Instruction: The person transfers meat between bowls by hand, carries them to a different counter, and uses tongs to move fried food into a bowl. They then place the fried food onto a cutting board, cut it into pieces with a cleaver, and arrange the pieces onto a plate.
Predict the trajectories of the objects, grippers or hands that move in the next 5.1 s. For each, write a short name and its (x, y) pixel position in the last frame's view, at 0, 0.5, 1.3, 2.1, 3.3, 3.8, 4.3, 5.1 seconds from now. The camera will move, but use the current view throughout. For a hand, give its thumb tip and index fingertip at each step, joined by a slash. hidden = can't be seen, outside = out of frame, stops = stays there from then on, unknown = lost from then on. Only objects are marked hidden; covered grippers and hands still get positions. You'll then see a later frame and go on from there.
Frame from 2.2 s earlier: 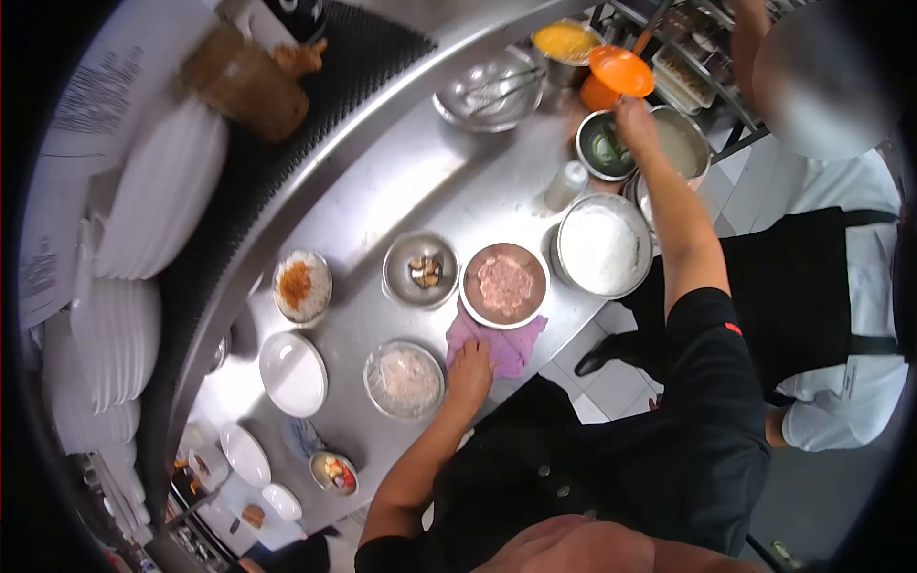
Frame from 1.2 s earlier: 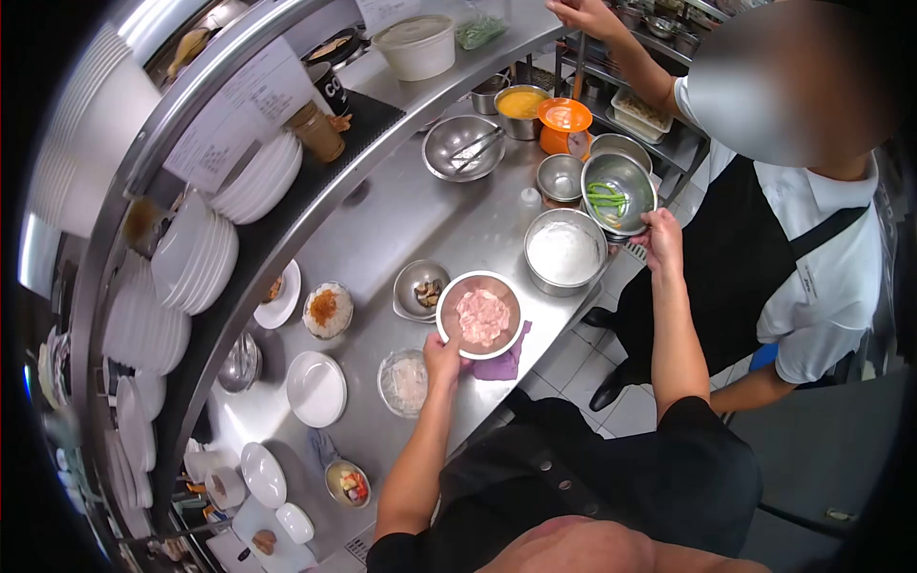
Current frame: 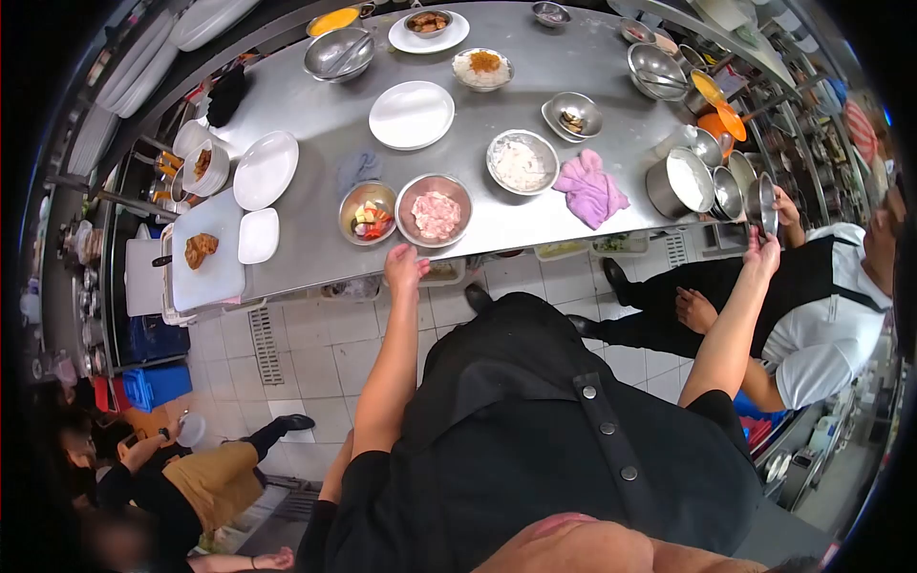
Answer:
steel bowl of green vegetables: (765, 208) (742, 198) hidden hidden hidden hidden hidden hidden
purple cloth: (590, 189) (583, 184) (561, 178) stops
steel cleaver: hidden hidden hidden hidden (132, 254) (187, 279) (187, 279) (179, 267)
large square piece of fried pork: (196, 252) (196, 252) (196, 252) (196, 252) (159, 267) (170, 249) (163, 253) (163, 253)
small piece of fried pork: (208, 244) (208, 244) (208, 244) (208, 244) (208, 244) (208, 244) (193, 266) (171, 275)
left hand: (412, 242)/(407, 240) (370, 129)/(361, 115) (218, 197)/(226, 192) (141, 306)/(139, 303) (125, 288)/(121, 266) (151, 258)/(145, 235) (175, 274)/(172, 256) (100, 348)/(88, 341)
right hand: (767, 227)/(764, 224) (576, 172)/(575, 175) (498, 199)/(493, 204) (191, 281)/(191, 273) (133, 281)/(137, 269) (186, 306)/(192, 307) (190, 309)/(195, 308) (185, 303)/(186, 295)

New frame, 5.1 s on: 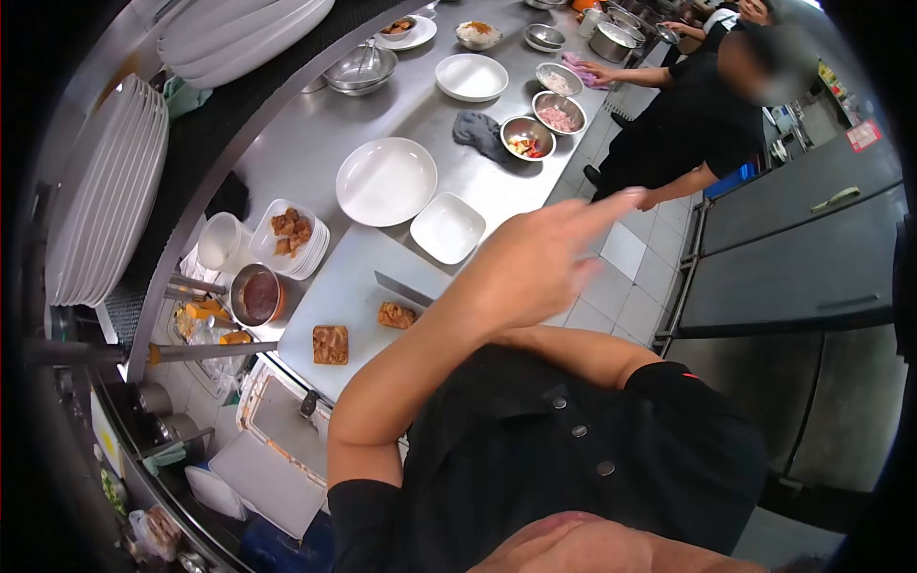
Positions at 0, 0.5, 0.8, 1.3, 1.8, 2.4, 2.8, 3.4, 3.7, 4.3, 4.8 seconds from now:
steel cleaver: (405, 291) (415, 293) (402, 299) (403, 315) (360, 311) (368, 312) (379, 314) (436, 282) (450, 279) (418, 278) (402, 279)
small piece of fried pork: (397, 315) (397, 315) (387, 317) (388, 323) (388, 323) (385, 322) (384, 315) (390, 298) (396, 288) (410, 292) (412, 294)
left hand: (589, 261)/(627, 189) (391, 322)/(374, 307) (388, 322)/(366, 313) (389, 326)/(369, 319) (390, 326)/(371, 321) (389, 326)/(370, 322) (389, 325)/(372, 323) (374, 320)/(354, 303) (405, 296)/(405, 285) (408, 307)/(395, 299) (403, 312)/(392, 306)
right hand: (447, 319)/(444, 307) (455, 314)/(458, 306) (438, 316)/(448, 311) (443, 319)/(451, 312) (404, 312)/(404, 306) (409, 320)/(413, 313) (418, 321)/(423, 316) (465, 298)/(477, 295) (479, 293)/(492, 292) (455, 297)/(465, 294) (441, 299)/(453, 296)

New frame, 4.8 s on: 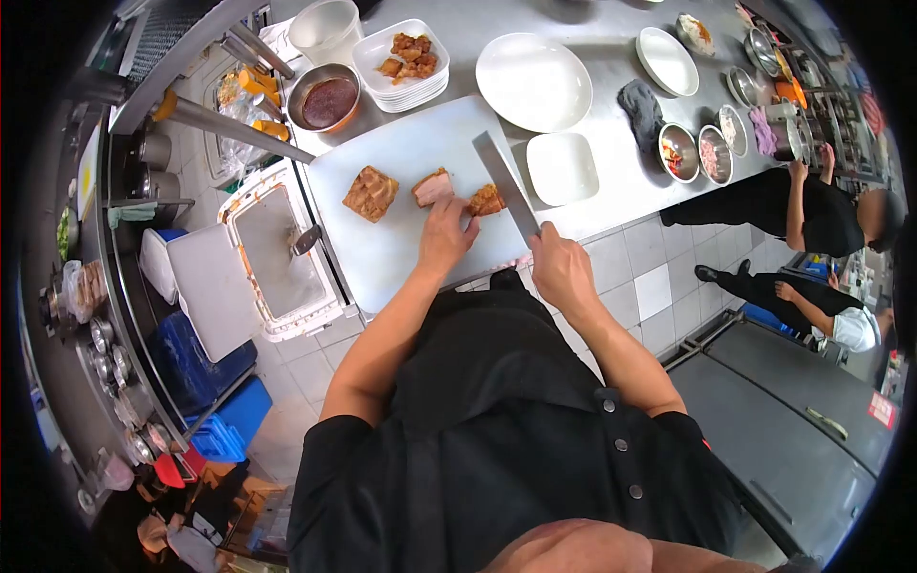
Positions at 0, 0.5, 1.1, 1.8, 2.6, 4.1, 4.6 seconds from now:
steel cleaver: (509, 189) (501, 193) (502, 234) (480, 216) (451, 216) (476, 152) (467, 151)
small piece of fried pork: (486, 201) (484, 203) (497, 196) (497, 196) (497, 196) (478, 234) (468, 245)
left hand: (473, 215)/(467, 202) (469, 216)/(464, 205) (472, 164)/(473, 149) (436, 230)/(427, 200) (416, 225)/(414, 224) (483, 254)/(493, 235) (460, 261)/(453, 232)
right hand: (533, 239)/(545, 244) (524, 244)/(536, 249) (514, 253)/(524, 254) (501, 256)/(513, 260) (475, 253)/(488, 253) (510, 201)/(503, 174) (478, 251)/(461, 228)

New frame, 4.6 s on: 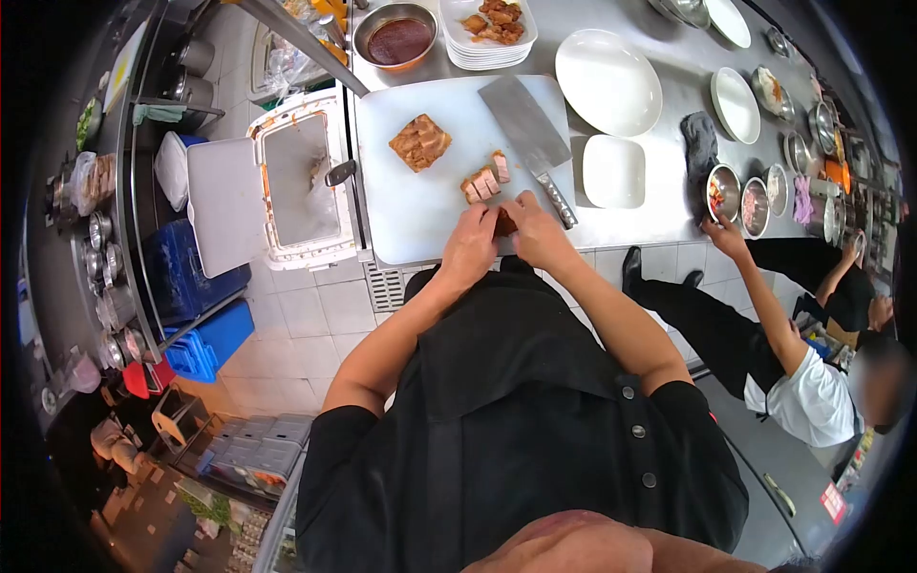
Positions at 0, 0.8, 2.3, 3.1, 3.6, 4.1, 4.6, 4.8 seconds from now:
steel cleaver: (529, 136) (529, 136) (537, 128) (513, 202) (547, 192) (526, 199) (526, 150) (524, 157)
large square piece of fried pork: (420, 143) (420, 143) (456, 178) (471, 197) (472, 188) (475, 198) (477, 201) (483, 207)
small piece of fried pork: (503, 221) (495, 174) (602, 70) stops
left hand: (495, 235)/(496, 203) (493, 179)/(496, 145) (464, 216)/(466, 190) (464, 228)/(463, 196) (486, 228)/(489, 191) (468, 223)/(467, 190) (482, 227)/(474, 174) (491, 227)/(479, 173)
right hand: (516, 229)/(505, 202) (520, 173)/(504, 151) (562, 193)/(563, 158) (529, 256)/(540, 258) (548, 244)/(557, 256) (541, 255)/(553, 259) (543, 213)/(553, 193) (549, 210)/(564, 202)

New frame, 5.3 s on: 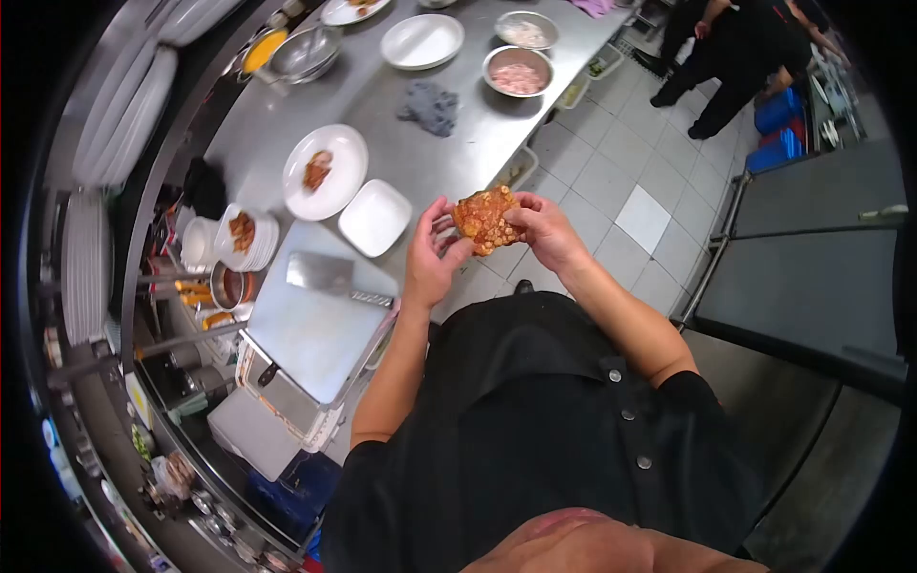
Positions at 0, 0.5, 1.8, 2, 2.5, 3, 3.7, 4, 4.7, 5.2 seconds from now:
large square piece of fried pork: (489, 219) (592, 133) outside outside outside hidden hidden hidden hidden hidden
left hand: (472, 236)/(444, 194) (586, 123)/(581, 121) outside outside outside (561, 1)/(553, 9) outside outside (537, 81)/(523, 89) (521, 89)/(515, 96)
right hand: (507, 208)/(501, 197) (607, 121)/(597, 114) outside outside outside outside outside outside outside (546, 33)/(547, 36)

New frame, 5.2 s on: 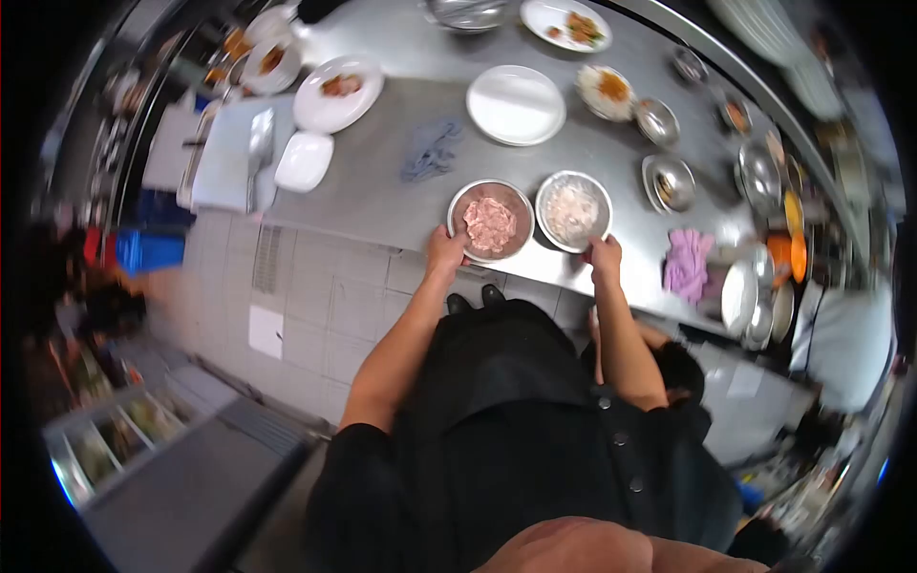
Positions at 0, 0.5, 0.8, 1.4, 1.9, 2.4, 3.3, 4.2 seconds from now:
steel bowl of raw pink meat: (490, 221) (298, 305) (218, 339) (158, 354) (119, 312) (92, 267) (80, 247) (79, 219)
left hand: (466, 233)/(461, 229) (294, 331)/(295, 326) (223, 359)/(224, 358) (165, 360)/(167, 360) (123, 322)/(124, 320) (93, 277)/(95, 275) (80, 255)/(82, 256) (79, 228)/(81, 225)
right hand: (591, 233)/(591, 235) (483, 176)/(496, 169) (253, 267)/(250, 257) (163, 261)/(163, 253) (112, 257)/(113, 252) (92, 199)/(96, 198) (89, 171)/(90, 171) (76, 190)/(77, 188)

